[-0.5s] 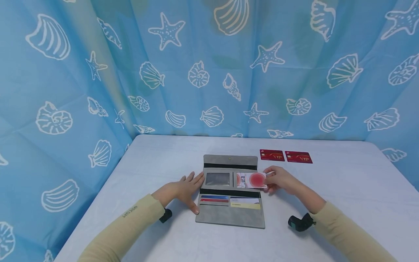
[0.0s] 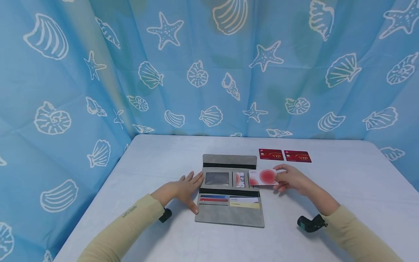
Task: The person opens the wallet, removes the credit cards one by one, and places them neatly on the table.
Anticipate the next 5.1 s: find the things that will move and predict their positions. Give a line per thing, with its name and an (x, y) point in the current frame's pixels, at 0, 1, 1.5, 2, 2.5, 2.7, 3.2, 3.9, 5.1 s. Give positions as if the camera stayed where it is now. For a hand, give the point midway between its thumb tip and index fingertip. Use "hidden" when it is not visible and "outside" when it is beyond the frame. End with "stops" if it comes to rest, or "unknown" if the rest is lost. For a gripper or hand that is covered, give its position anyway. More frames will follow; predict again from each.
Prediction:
white card with red circles: (264, 178) (285, 170) (297, 167) (310, 156) (317, 148) (321, 146) (330, 143) (330, 149) (323, 155)
right hand: (273, 171) (294, 165) (307, 159) (321, 150) (327, 144) (332, 144) (341, 140) (342, 149) (331, 157)

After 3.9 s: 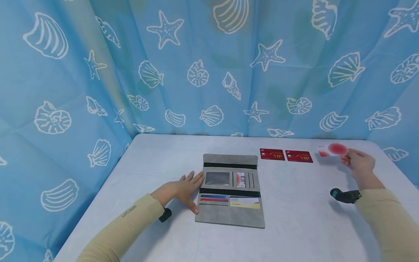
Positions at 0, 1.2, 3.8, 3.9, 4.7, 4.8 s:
white card with red circles: (332, 150) (324, 156) stops
right hand: (345, 149) (333, 157) (323, 149) (318, 149) (281, 152) (278, 153)

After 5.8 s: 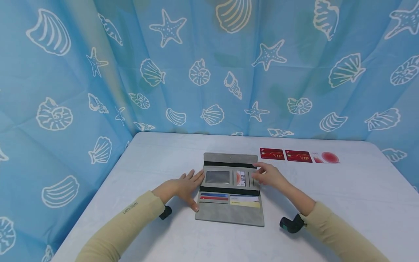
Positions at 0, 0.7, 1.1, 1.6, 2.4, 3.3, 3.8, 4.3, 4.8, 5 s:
pale card with purple emblem: (243, 178) (243, 178) (243, 178) (243, 178) (244, 178) (250, 178) (253, 178) (261, 178) (272, 176) (278, 175)
right hand: (254, 169) (245, 175) (244, 176) (244, 175) (248, 175) (258, 174) (264, 175) (272, 175) (282, 171) (288, 171)

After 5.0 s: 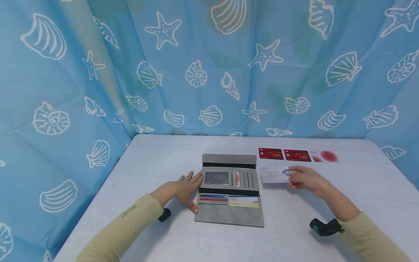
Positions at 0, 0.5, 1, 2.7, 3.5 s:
pale card with purple emblem: (276, 175) (290, 173) (306, 164) (342, 148) (362, 146)
right hand: (287, 171) (300, 168) (316, 160) (354, 145) (375, 146)

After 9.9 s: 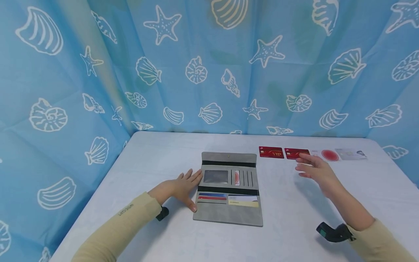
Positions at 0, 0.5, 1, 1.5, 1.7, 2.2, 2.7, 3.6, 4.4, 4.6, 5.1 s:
white card with red circles: (237, 178) (237, 178) (237, 178) (237, 178) (237, 178) (238, 177) (238, 177) (241, 178) (250, 178) (254, 178) (265, 172)
right hand: (297, 157) (272, 158) (250, 168) (238, 176) (238, 176) (239, 175) (238, 174) (244, 174) (261, 174) (265, 173) (275, 166)

